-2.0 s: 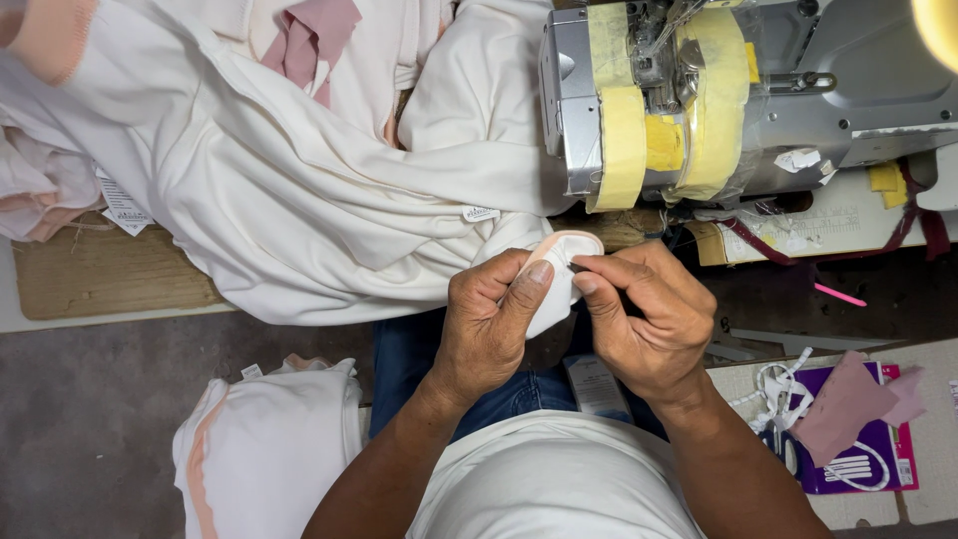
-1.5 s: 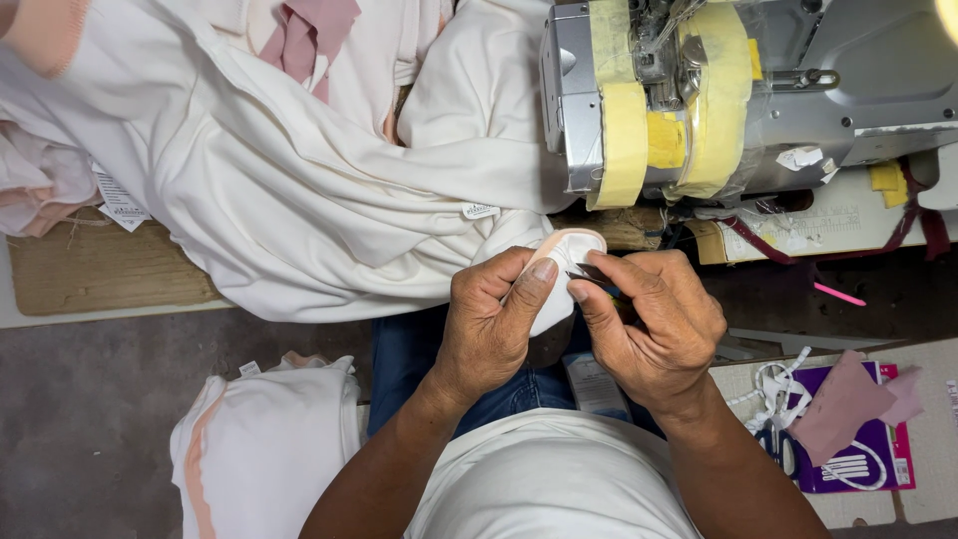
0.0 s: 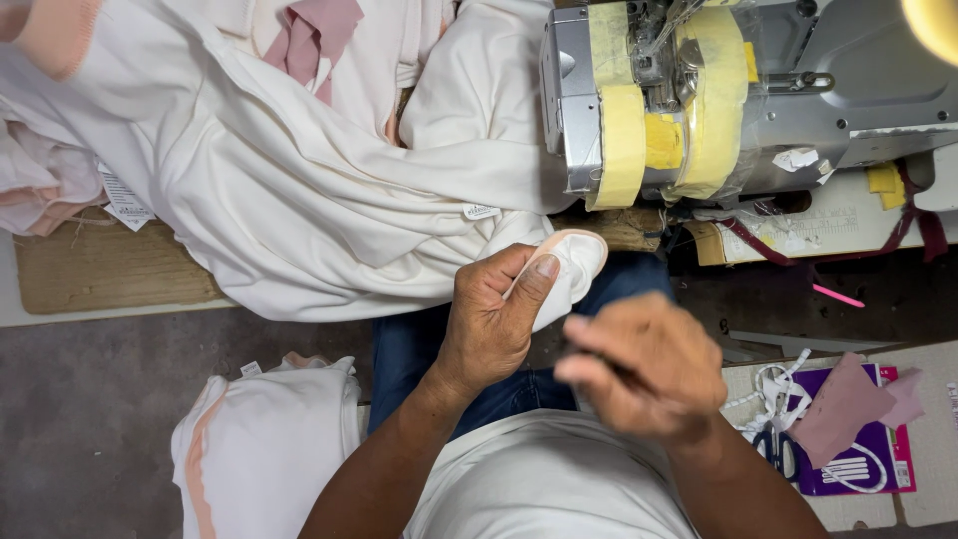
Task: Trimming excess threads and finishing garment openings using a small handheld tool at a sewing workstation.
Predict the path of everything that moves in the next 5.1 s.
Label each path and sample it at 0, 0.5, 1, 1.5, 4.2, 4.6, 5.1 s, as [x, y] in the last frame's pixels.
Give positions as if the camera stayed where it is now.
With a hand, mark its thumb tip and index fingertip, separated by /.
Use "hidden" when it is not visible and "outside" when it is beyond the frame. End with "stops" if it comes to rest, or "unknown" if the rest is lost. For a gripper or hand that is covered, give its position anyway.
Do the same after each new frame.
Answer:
white garment with peach cuffs: [359, 199] [340, 196] [351, 209] [352, 219] [347, 212] [355, 202] [364, 207]
black and yellow thread snips: [602, 361] [615, 359] [527, 397] [555, 329] hidden [572, 398] [559, 394]
left hand: [552, 260]/[565, 284] [484, 279]/[514, 260] [502, 325]/[472, 237] [515, 349]/[503, 257] [514, 359]/[493, 316] [466, 347]/[474, 304] [445, 356]/[453, 311]
right hand: [556, 357]/[570, 322] [573, 343]/[568, 311] [541, 367]/[509, 342] [545, 331]/[543, 295] [906, 354]/[867, 342] [521, 419]/[548, 342] [524, 371]/[529, 351]

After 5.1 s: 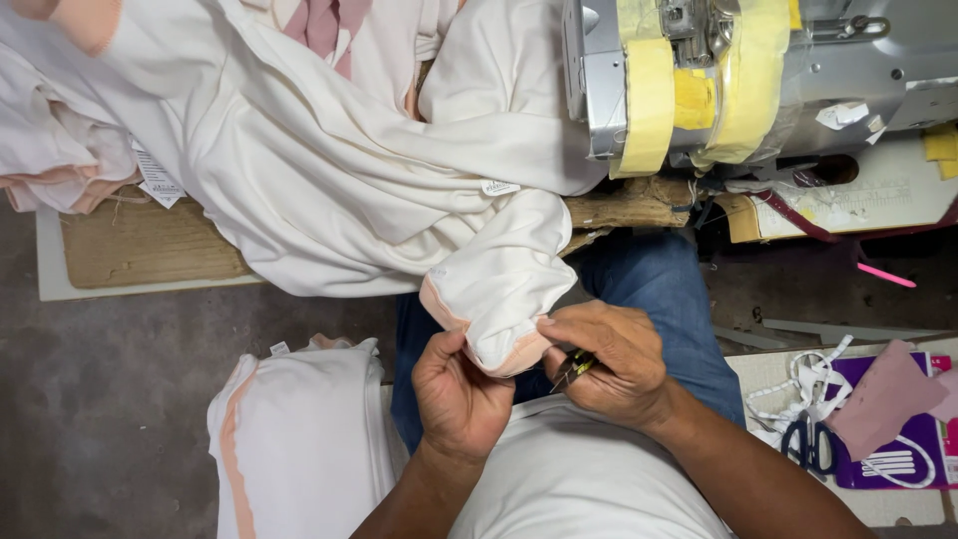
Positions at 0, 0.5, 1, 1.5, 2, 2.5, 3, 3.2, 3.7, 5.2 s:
black and yellow thread snips: [576, 367] [619, 358] [646, 281] [655, 280] [667, 286] [674, 294] [694, 296] [700, 301] [717, 301] [676, 341]
left hand: [463, 331]/[471, 288] [447, 326]/[414, 286] [459, 249]/[472, 273] [579, 296]/[585, 280] [326, 255]/[344, 264] [522, 331]/[502, 295] [206, 260]/[228, 280] [115, 279]/[149, 288] [24, 269]/[38, 311] [552, 332]/[551, 317]
right hand: [542, 344]/[546, 324] [593, 330]/[586, 303] [615, 265]/[593, 309] [617, 260]/[599, 298] [621, 264]/[610, 298] [624, 287]/[599, 297] [649, 282]/[623, 292] [655, 290]/[632, 287] [689, 286]/[664, 301] [597, 339]/[601, 309]

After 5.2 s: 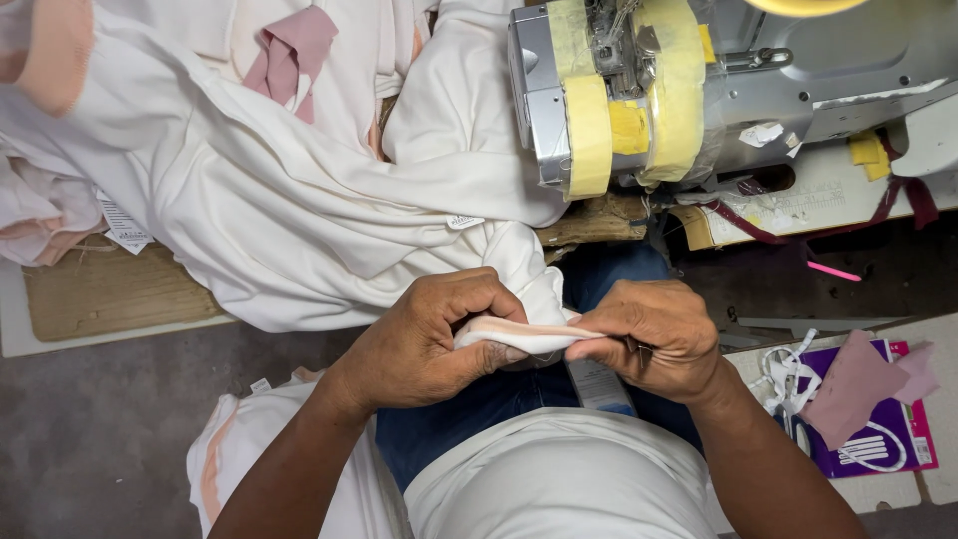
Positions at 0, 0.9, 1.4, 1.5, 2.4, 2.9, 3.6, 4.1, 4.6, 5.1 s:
white garment with peach cuffs: [347, 217] [347, 226] [339, 227] [337, 228] [294, 189] [276, 168] [457, 183] [344, 184] [387, 217] [384, 215]
black and yellow thread snips: [641, 352] [607, 384] [625, 416] [629, 415] [684, 297] [678, 259] [674, 236] [665, 218] [646, 241] [665, 244]
left hand: [523, 353]/[521, 338] [529, 363]/[531, 357] [407, 342]/[407, 342] [406, 346]/[399, 342] [563, 65]/[537, 71] [509, 60]/[489, 46] [552, 106]/[534, 43] [583, 149]/[577, 46] [603, 285]/[601, 269] [609, 214]/[606, 193]
right hand: [567, 355]/[569, 326] [557, 351]/[557, 331] [598, 363]/[593, 358] [601, 363]/[603, 345] [629, 269]/[622, 271] [629, 224]/[618, 237] [625, 204]/[617, 210] [616, 180]/[602, 208] [583, 218]/[594, 222] [619, 215]/[612, 232]

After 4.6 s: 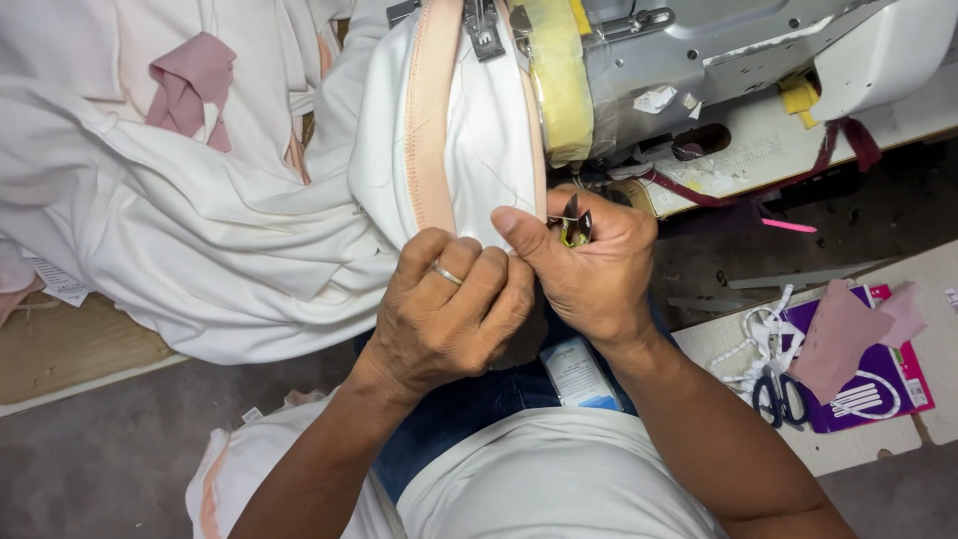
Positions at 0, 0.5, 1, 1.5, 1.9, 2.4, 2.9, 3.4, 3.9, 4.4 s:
white garment with peach cuffs: [292, 240] [288, 238] [289, 233] [302, 233] [281, 238] [265, 235] [243, 231] [231, 204] [228, 210] [203, 213]
black and yellow thread snips: [573, 226] [592, 227] [589, 187] [586, 171] [583, 168] [575, 133] [575, 155] [575, 176] [594, 241] [559, 316]
left hand: [516, 280]/[520, 262] [514, 206]/[509, 185] [514, 146]/[513, 96] [508, 170]/[504, 143] [492, 161]/[494, 142] [489, 132]/[491, 105] [483, 144]/[484, 93] [471, 141]/[473, 103] [447, 151]/[450, 112] [407, 112]/[432, 91]
right hand: [506, 212]/[521, 214] [541, 203]/[539, 221] [528, 165]/[549, 218] [526, 144]/[521, 181] [525, 130]/[529, 172] [530, 94]/[551, 125] [521, 134]/[504, 103] [559, 128]/[580, 155] [566, 218]/[571, 185] [521, 322]/[520, 307]

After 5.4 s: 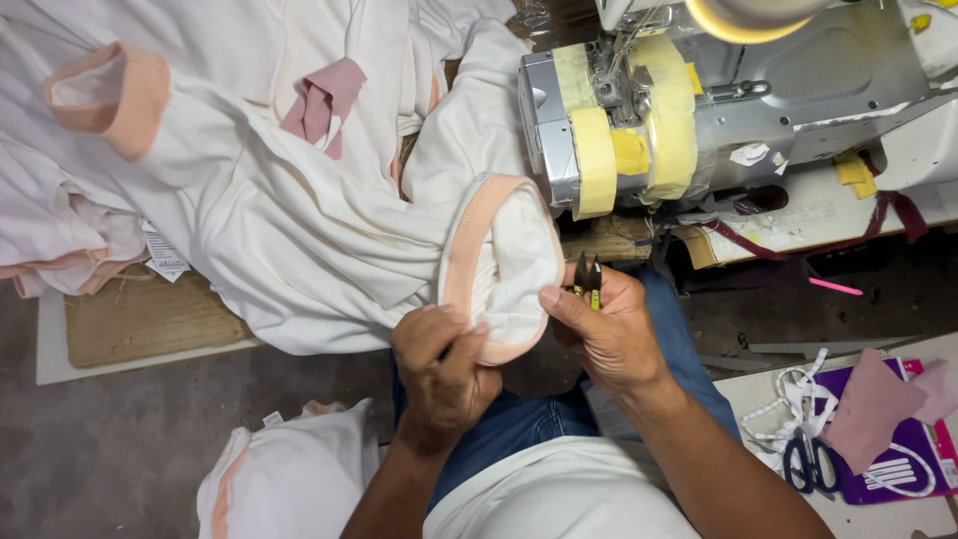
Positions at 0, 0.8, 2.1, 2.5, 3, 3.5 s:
white garment with peach cuffs: [359, 240] [353, 247] [345, 251] stops
black and yellow thread snips: [587, 286] [603, 313] [573, 359] stops
left hand: [487, 332]/[485, 331] [538, 396]/[486, 396] [522, 355]/[533, 359] [525, 353]/[533, 359] [530, 353]/[539, 361] [530, 350]/[541, 359]
right hand: [539, 287]/[537, 279] [553, 321]/[556, 315] [553, 363]/[566, 331] stops

